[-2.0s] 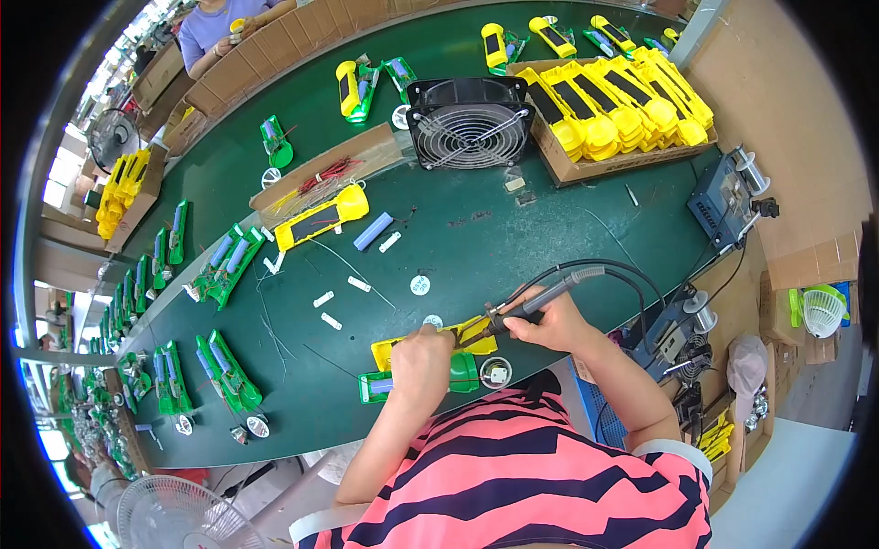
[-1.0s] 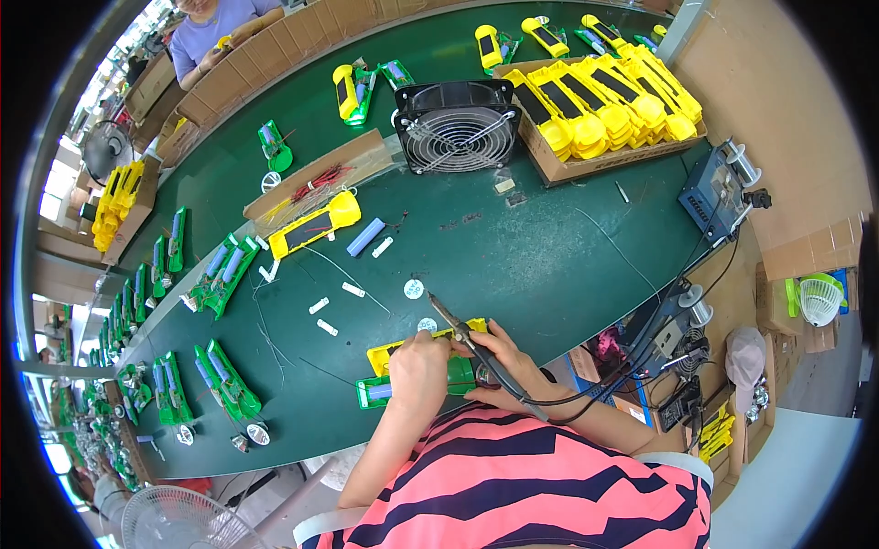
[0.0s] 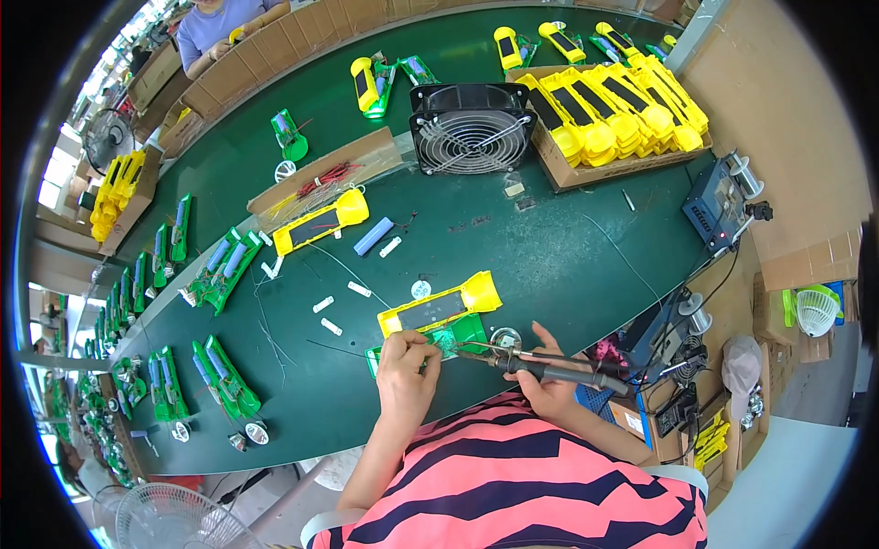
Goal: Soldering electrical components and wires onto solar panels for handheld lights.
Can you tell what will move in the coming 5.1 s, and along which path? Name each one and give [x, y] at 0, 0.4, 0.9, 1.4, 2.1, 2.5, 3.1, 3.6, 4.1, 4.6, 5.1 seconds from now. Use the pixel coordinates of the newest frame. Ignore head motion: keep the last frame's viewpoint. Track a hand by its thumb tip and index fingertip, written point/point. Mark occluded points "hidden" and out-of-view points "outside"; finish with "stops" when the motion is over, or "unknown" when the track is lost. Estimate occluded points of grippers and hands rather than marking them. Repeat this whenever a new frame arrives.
soldering iron: [538, 368] [537, 363] [535, 362] [544, 362] [544, 362] [545, 362] [542, 357] [546, 345] [550, 348] [608, 319] [664, 261]
yellow solar panel cover: [438, 307] [438, 307] [438, 307] [438, 307] [438, 307] [438, 307] [438, 307] [438, 307] [438, 307] [439, 304] [421, 339]
left hand: [433, 356]/[431, 354] [433, 355]/[432, 353] [434, 352]/[433, 351] [434, 351]/[433, 348] [412, 373]/[416, 357] [434, 371]/[442, 357] [434, 372]/[444, 356] [434, 369]/[442, 355] [435, 368]/[442, 356] [382, 317]/[385, 305] [393, 374]/[381, 369]
right hand: [510, 378]/[512, 364] [510, 367]/[514, 348] [509, 365]/[512, 350] [520, 365]/[524, 349] [523, 362]/[524, 348] [521, 363]/[523, 350] [517, 360]/[519, 348] [524, 348]/[526, 336] [527, 350]/[529, 338] [588, 319]/[598, 296] [645, 252]/[658, 233]

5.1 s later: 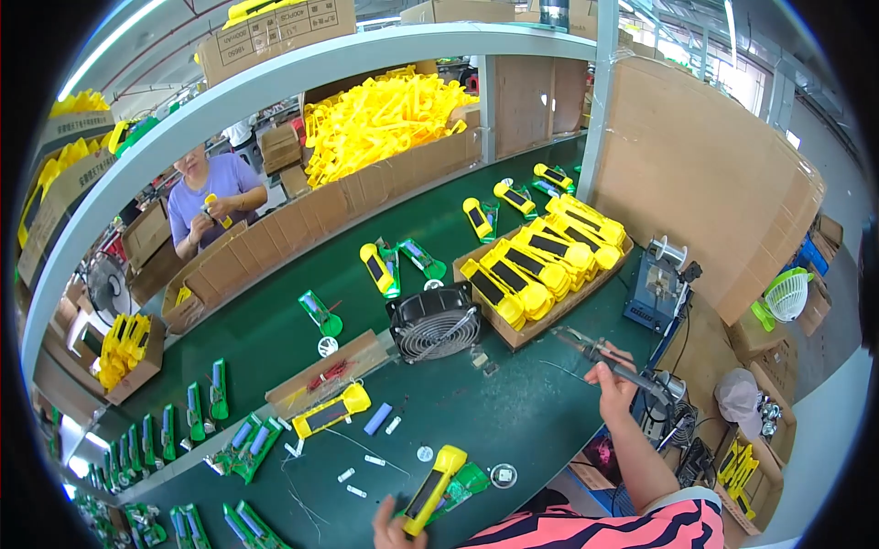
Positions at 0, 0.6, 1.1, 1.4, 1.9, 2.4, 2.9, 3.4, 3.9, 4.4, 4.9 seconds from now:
soldering iron: [615, 366] [599, 252] [591, 250] [587, 255] [525, 420] [523, 460] [509, 469] [503, 458] [496, 461] [511, 459] [522, 466]
yellow solar panel cover: [431, 490] [264, 318] [292, 316] stops
green light housing with battery and wires: [453, 494] [282, 320] [305, 322] stops
yellow solar panel cover: hidden hidden hidden hidden [476, 427] [468, 449] [455, 469] [449, 487] [450, 488] [452, 484] [461, 484]
green light housing with battery and wires: [217, 388] [217, 388] [218, 399] [231, 378] [356, 490] [439, 508] [455, 501] [432, 510] stops
left hand: [413, 523]/[402, 519] [284, 349]/[263, 343] [225, 363]/[208, 362] [234, 375]/[228, 355] [314, 487]/[306, 489] [475, 517]/[473, 503] [429, 502]/[427, 494] [418, 496]/[419, 496] stops
right hand: [597, 367]/[604, 348] [580, 257]/[584, 228] [580, 260]/[580, 229] [580, 261]/[579, 232] [511, 442]/[511, 417] [509, 463]/[510, 447] [496, 478]/[486, 457] [486, 469]/[483, 461] [476, 475]/[473, 468] [492, 470]/[491, 456] [506, 485]/[500, 460]

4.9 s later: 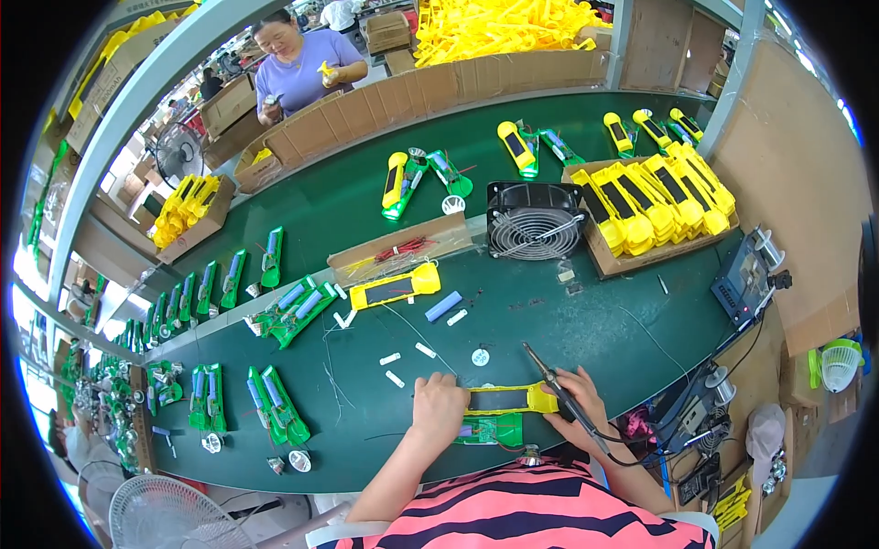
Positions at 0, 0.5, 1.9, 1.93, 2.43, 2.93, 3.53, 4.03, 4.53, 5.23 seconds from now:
soldering iron: [569, 401] [564, 397] [565, 383] [565, 383] [563, 384] [535, 418] [515, 415] [543, 391] [576, 422] [568, 425]
yellow solar panel cover: [503, 399] [498, 396] [478, 398] [478, 398] [478, 397] [479, 394] [470, 391] [479, 368] stops
green light housing with battery and wires: [481, 431] [481, 431] [481, 431] [481, 431] [481, 431] [470, 418] [484, 418] [481, 401] stops
left hand: [456, 404]/[457, 407] [445, 388]/[451, 381] [481, 403]/[481, 401] [481, 403]/[481, 401] [480, 403]/[480, 401] [480, 404]/[481, 402] [464, 421]/[455, 415] [483, 410]/[486, 403] [479, 416]/[476, 411] [477, 414]/[473, 411]
right hand: [546, 415]/[552, 386] [544, 411]/[551, 378] [547, 394]/[545, 382] [546, 394]/[544, 383] [542, 395]/[541, 383] [512, 440]/[525, 397] [502, 440]/[508, 386] [521, 414]/[525, 370] [555, 422]/[561, 408] [544, 426]/[550, 414]

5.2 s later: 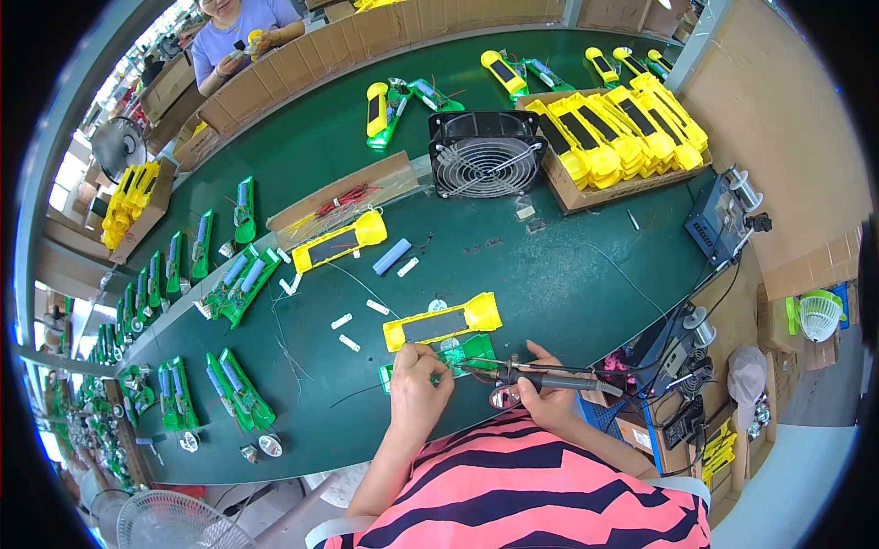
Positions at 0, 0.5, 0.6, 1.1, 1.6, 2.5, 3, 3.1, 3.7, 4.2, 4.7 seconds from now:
soldering iron: [543, 379] [550, 377] [550, 378] [550, 376] [552, 378] [551, 373] [588, 353] [603, 349] [649, 302] [719, 181] [723, 181]
yellow solar panel cover: [439, 323] [439, 323] [439, 323] [439, 323] [439, 323] [439, 323] [445, 321] [439, 321] [426, 328] [322, 131] [346, 119]
green light housing with battery and wires: [439, 360] [440, 360] [440, 360] [439, 364] [438, 363] [438, 363] [443, 362] [441, 361] [448, 346] [342, 127] [361, 124]
left hand: [443, 374]/[439, 372] [442, 374]/[438, 371] [442, 373]/[438, 370] [387, 388]/[383, 382] [443, 386]/[449, 374] [443, 388]/[449, 376] [411, 347]/[405, 323] [391, 336]/[387, 309] [410, 368]/[384, 352] [335, 149]/[307, 148] [181, 275]/[170, 284]
right hand: [517, 381]/[522, 368] [527, 379]/[530, 366] [528, 379]/[530, 368] [524, 378]/[526, 367] [525, 380]/[527, 369] [526, 374]/[529, 364] [566, 353]/[571, 335] [578, 346]/[585, 327] [637, 293]/[643, 280] [695, 156]/[713, 136] [703, 148]/[708, 136]

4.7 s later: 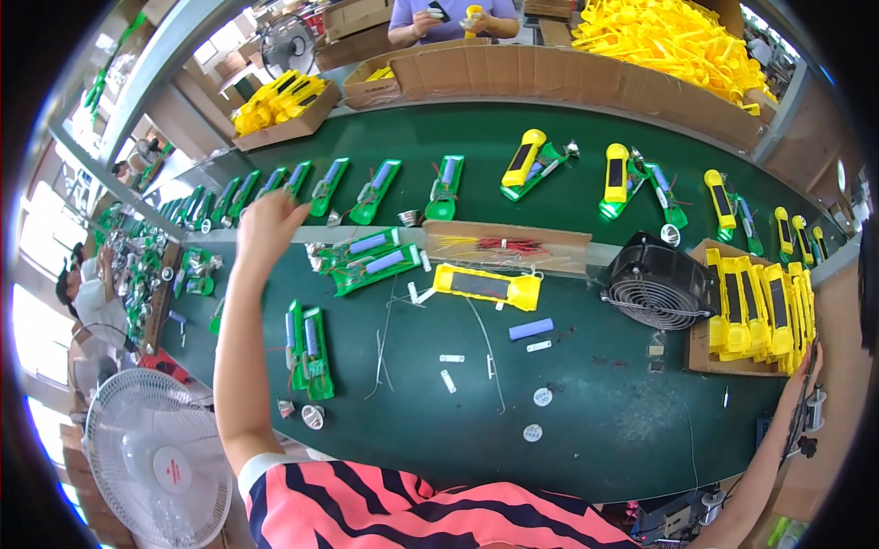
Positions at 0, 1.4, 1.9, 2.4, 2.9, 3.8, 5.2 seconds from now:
soldering iron: [803, 391] [608, 459] [610, 456] [595, 477] [598, 447] [601, 448] [601, 463]
yellow solar panel cover: hidden [585, 405] [578, 410] [544, 439] [535, 433] [537, 431] [540, 441]
green light housing with battery and wires: [294, 346] [294, 346] [498, 457] [526, 476] [537, 487] stops
left hand: [310, 216]/[293, 217] [485, 439]/[482, 432] [545, 482]/[562, 472] [512, 451]/[515, 448] [502, 427]/[504, 427] [499, 424]/[506, 423] [529, 466]/[539, 461]
right hand: [805, 354]/[814, 344] [602, 448]/[613, 440] [595, 448]/[613, 436] [574, 469]/[593, 453] [575, 445]/[577, 437] [578, 446]/[580, 437] [572, 470]/[595, 440]

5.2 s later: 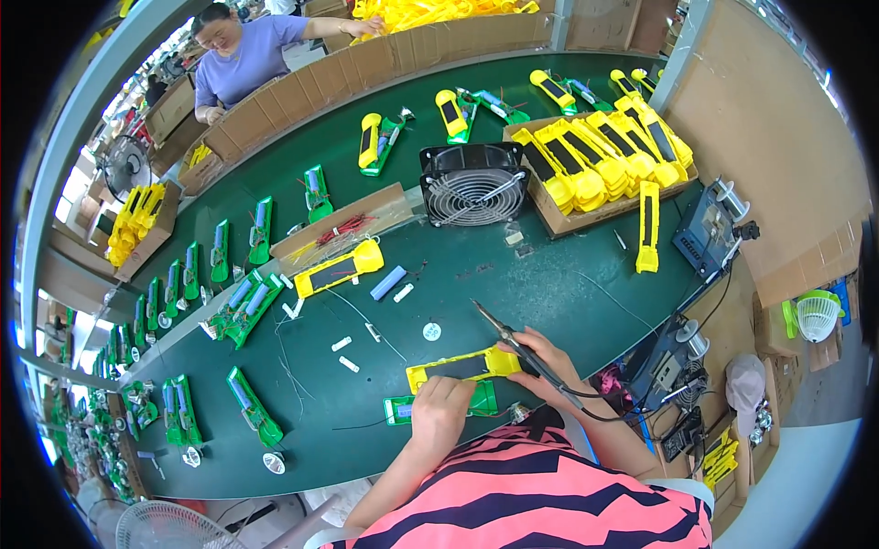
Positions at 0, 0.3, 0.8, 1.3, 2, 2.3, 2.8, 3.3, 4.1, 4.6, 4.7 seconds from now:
soldering iron: [530, 357] [518, 362] [533, 343] [534, 342] [492, 384] [497, 365] [541, 394] [539, 392] [545, 390] stops
yellow solar panel cover: [460, 369] [440, 365] [442, 366] [441, 363] [441, 363] [441, 348] [442, 339] stops
green light housing with battery and wires: [439, 404] [439, 404] [439, 404] [439, 404] [421, 403] [438, 381] [439, 371] stops
left hand: [464, 396]/[469, 386] [444, 377]/[448, 370] [444, 371]/[446, 368] [444, 373]/[447, 369] [454, 372]/[451, 368] [450, 407]/[440, 378] [444, 383]/[444, 379] [443, 386]/[441, 383] [441, 386]/[438, 383] [433, 395]/[421, 401] [403, 409]/[392, 420]
right hand: [509, 378]/[507, 340] [496, 377]/[497, 350] [516, 352]/[515, 343] [517, 353]/[515, 345] [474, 414]/[476, 359] [483, 390]/[478, 342] [509, 396]/[512, 378] [513, 395]/[520, 375] [521, 390]/[526, 377] stops

